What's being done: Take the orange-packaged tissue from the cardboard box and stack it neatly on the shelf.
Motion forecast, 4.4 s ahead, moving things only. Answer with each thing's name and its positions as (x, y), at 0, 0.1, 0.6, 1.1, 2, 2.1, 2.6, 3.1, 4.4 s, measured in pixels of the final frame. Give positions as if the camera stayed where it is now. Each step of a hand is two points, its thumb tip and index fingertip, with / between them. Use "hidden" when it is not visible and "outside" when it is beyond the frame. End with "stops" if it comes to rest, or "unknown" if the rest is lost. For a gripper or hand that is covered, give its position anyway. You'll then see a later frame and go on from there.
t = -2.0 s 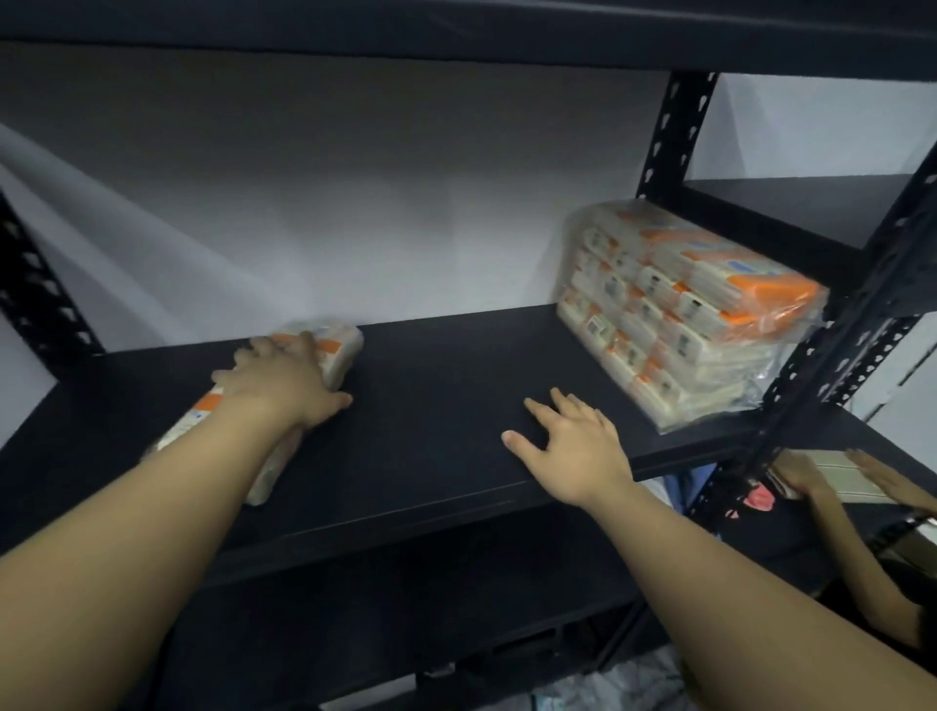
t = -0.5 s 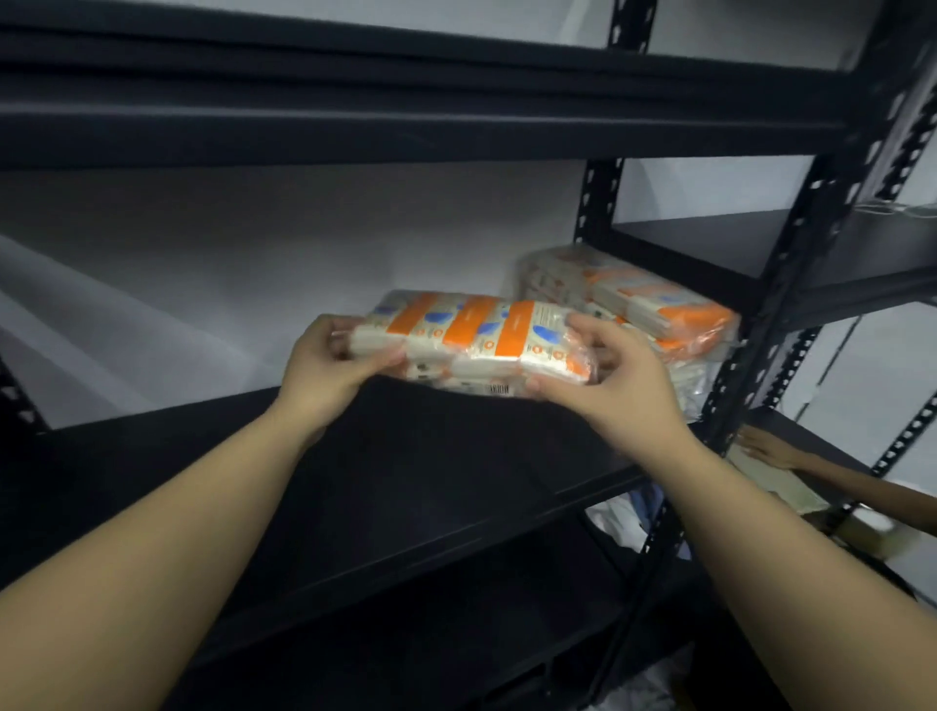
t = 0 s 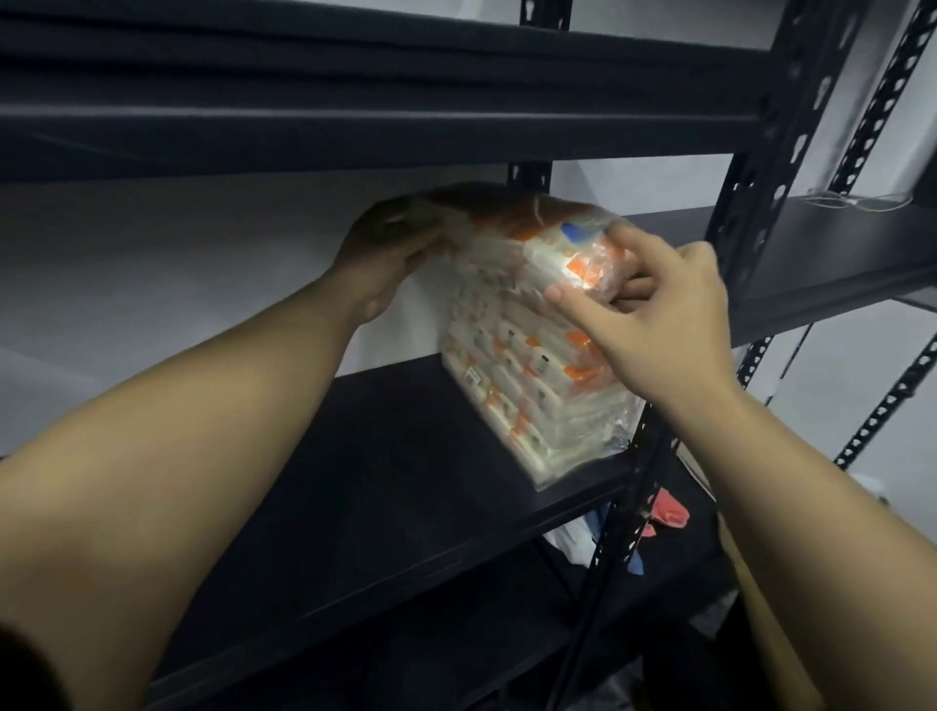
orange and white tissue pack: (520, 242) (531, 236) (548, 263) (551, 269) (567, 269) (567, 269) (584, 271) (565, 272) (576, 275)
left hand: (439, 236)/(440, 224) (457, 224)/(459, 210) (482, 242)/(483, 226) (490, 251)/(473, 231) (522, 411)/(475, 367) (534, 372)/(482, 326) (584, 253)/(544, 230) (559, 259)/(517, 246) (553, 340)/(497, 330)
right hand: (553, 286)/(614, 213) (563, 277)/(625, 211) (567, 305)/(618, 255) (578, 330)/(639, 271) (606, 418)/(643, 380) (617, 406)/(653, 367) (623, 356)/(633, 306) (599, 371)/(603, 342) (610, 461)/(637, 404)

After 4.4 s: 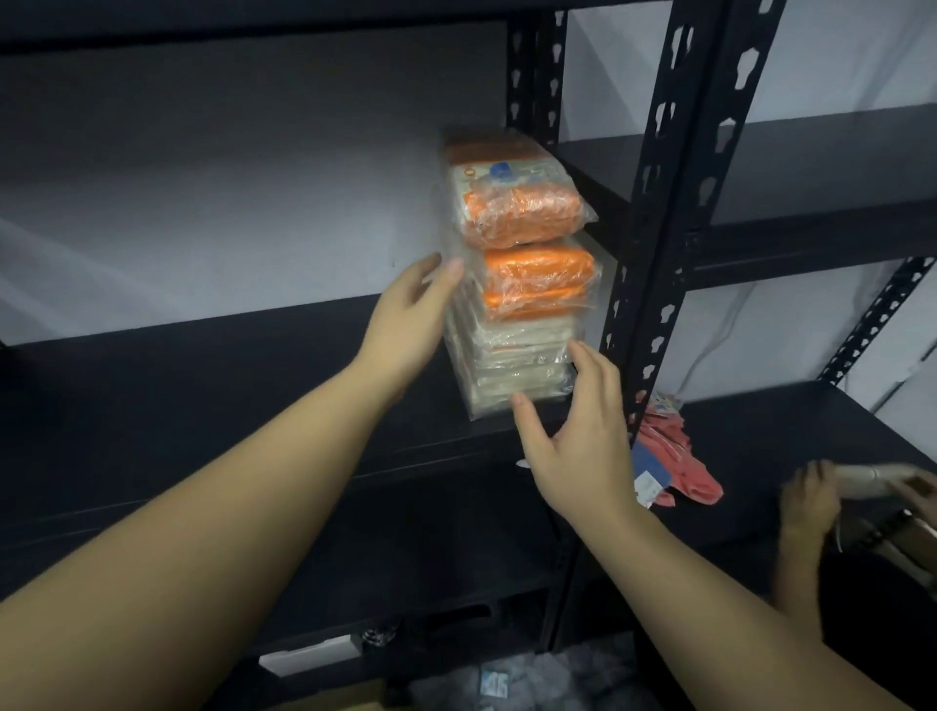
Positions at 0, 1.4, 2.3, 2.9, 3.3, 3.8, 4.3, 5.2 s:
orange and white tissue pack: (509, 188) (491, 194) (485, 193) (486, 195) (487, 197) (489, 192) (489, 192) (480, 181)
stack of orange and white tissue packs: (520, 323) (512, 319) (506, 320) (509, 320) (509, 319) (507, 321) (507, 321) (504, 298)
left hand: (460, 257)/(436, 251) (487, 312)/(486, 294) (475, 312)/(473, 289) (495, 365)/(464, 319) (495, 371)/(465, 320) (462, 430)/(439, 384) (487, 422)/(452, 375) (467, 373)/(461, 355)
right hand: (520, 395)/(572, 341) (508, 343)/(543, 297) (517, 344)/(547, 291) (525, 364)/(550, 315) (533, 372)/(562, 313) (523, 417)/(578, 359) (521, 407)/(567, 367) (526, 355)/(538, 354)

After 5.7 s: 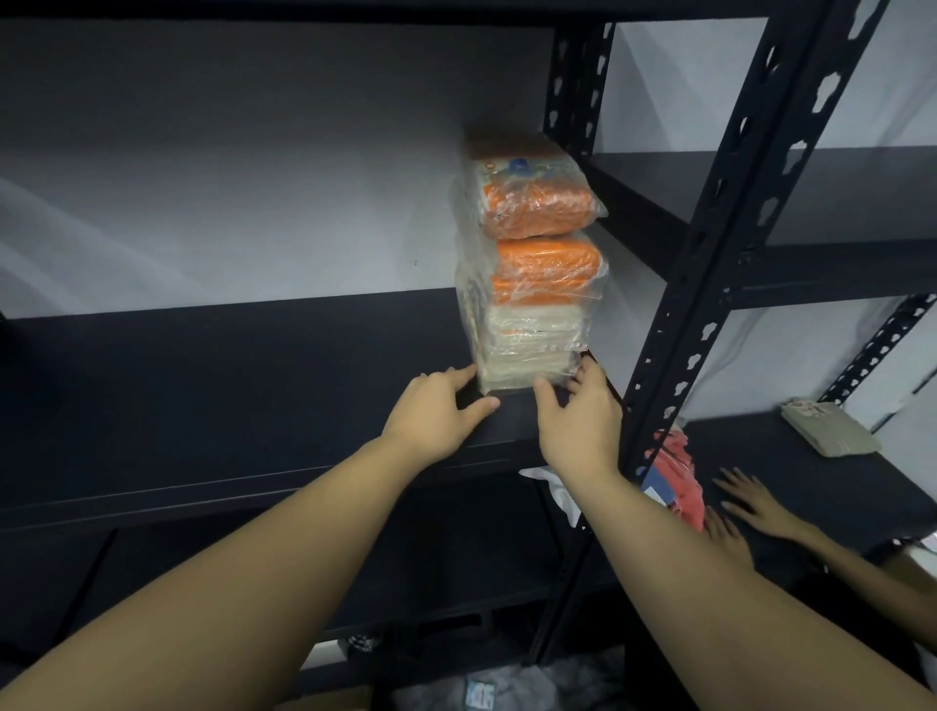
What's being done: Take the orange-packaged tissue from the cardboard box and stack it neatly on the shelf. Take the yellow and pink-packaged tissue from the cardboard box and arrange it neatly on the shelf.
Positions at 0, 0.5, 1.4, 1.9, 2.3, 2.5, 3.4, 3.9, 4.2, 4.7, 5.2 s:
pink tissue multipack: hidden hidden outside outside outside outside outside outside outside outside (89, 587)
left hand: (495, 399)/(475, 359) (504, 344)/(485, 333) (414, 517)/(405, 461) outside/(205, 709) outside outside outside outside outside outside outside
right hand: (544, 377)/(572, 354) (524, 376)/(581, 323) (470, 509)/(493, 452) outside/(324, 674) outside outside outside outside outside outside/(210, 662) (53, 624)/(158, 510)

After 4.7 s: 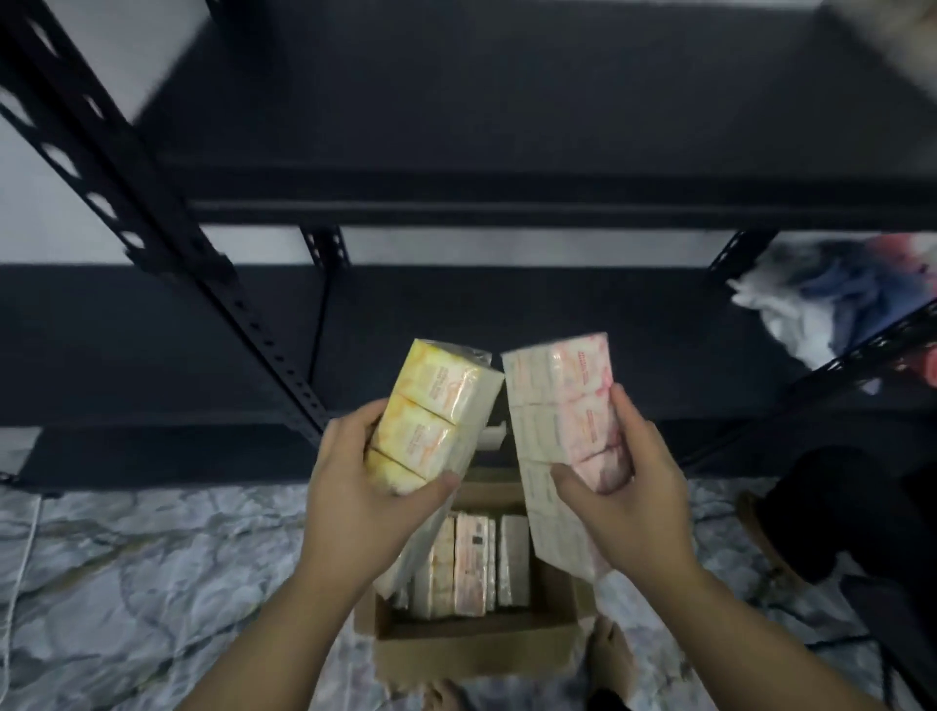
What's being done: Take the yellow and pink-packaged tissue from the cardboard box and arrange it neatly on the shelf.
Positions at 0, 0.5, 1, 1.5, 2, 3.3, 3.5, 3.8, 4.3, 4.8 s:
yellow tissue multipack: (429, 454) (508, 183) (532, 42) (518, 94) (477, 48) (416, 49) (416, 49) (416, 49) (416, 49) (431, 49)
pink tissue multipack: (567, 447) (735, 223) (790, 5) (772, 55) (755, 55) (739, 60) (775, 10) outside outside (747, 4)
left hand: (453, 483)/(399, 406) (570, 214)/(468, 38) (595, 13)/outside (599, 23)/outside (578, 31)/outside (693, 4)/outside (701, 11)/outside outside (654, 28)/outside (590, 26)/outside
right hand: (557, 474)/(616, 383) (703, 257)/(869, 122) (781, 20)/outside outside outside/(758, 22) outside/(876, 2) (834, 10)/outside (828, 29)/(905, 16) (822, 47)/outside (683, 23)/outside

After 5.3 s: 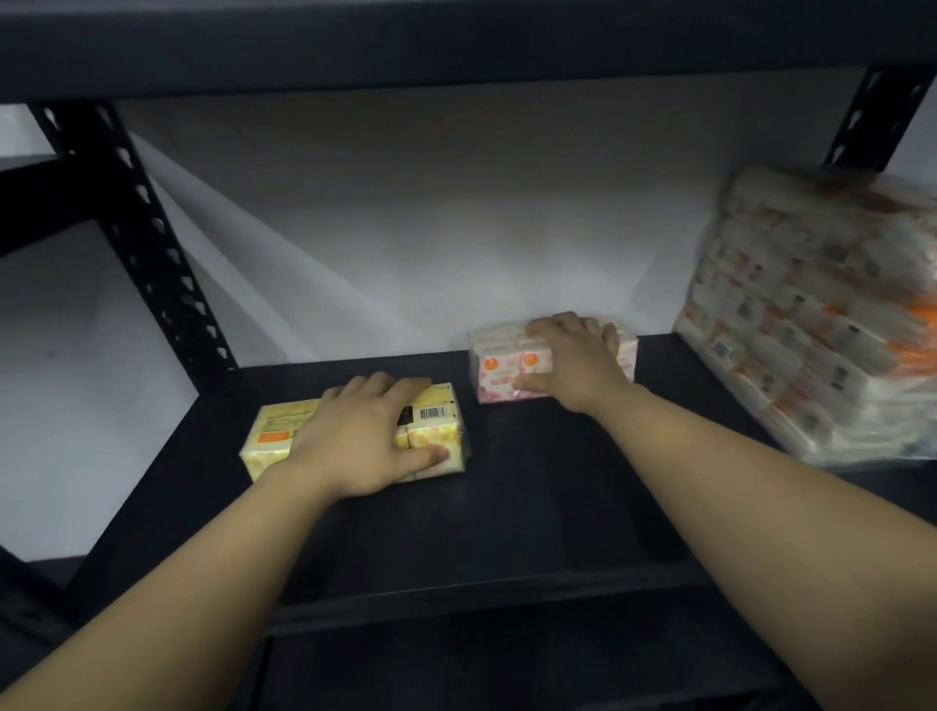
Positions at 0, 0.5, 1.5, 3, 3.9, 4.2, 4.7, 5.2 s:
yellow tissue multipack: (356, 435) (361, 431) (376, 420) (387, 383) (394, 357) (375, 370) stops
pink tissue multipack: (552, 359) (545, 339) stops
left hand: (446, 446)/(428, 372) (447, 443)/(421, 357) (320, 418)/(281, 402) (410, 391)/(410, 346) (412, 393)/(391, 338) (442, 513)/(412, 462) outside/(377, 623) outside
right hand: (514, 382)/(527, 326) (508, 359)/(522, 315) (431, 405)/(462, 382) (481, 457)/(520, 398) (482, 457)/(518, 400) (489, 482)/(503, 434) (464, 700)/(482, 600) outside

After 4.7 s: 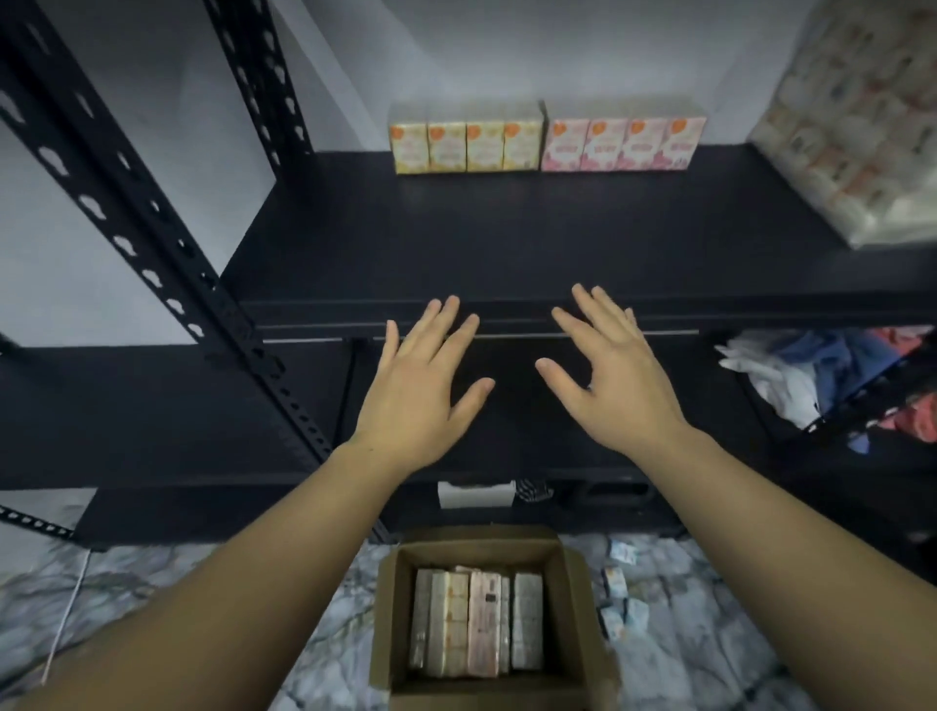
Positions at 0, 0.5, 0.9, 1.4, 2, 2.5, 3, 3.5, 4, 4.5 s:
yellow tissue multipack: (449, 623) (449, 623) (449, 623) (450, 615) (450, 607) (427, 576) (423, 479) (515, 181) (500, 175) (444, 190)
pink tissue multipack: (485, 623) (485, 623) (485, 623) (482, 623) (494, 608) (514, 572) (558, 485) (680, 209) (707, 174) (666, 192)
left hand: (488, 374)/(471, 313) (446, 548)/(431, 511) (455, 608)/(437, 583) (459, 607)/(442, 602) (453, 592)/(434, 585) (435, 560)/(407, 533) (444, 449)/(401, 403) (501, 161)/(471, 125) (509, 191)/(496, 133) (479, 223)/(488, 157)
right hand: (541, 359)/(556, 304) (523, 554)/(539, 523) (498, 602)/(515, 580) (477, 594)/(487, 603) (491, 583)/(503, 576) (502, 539)/(526, 522) (558, 446)/(588, 421) (658, 162)/(664, 138) (630, 183)/(633, 134) (594, 180)/(612, 156)

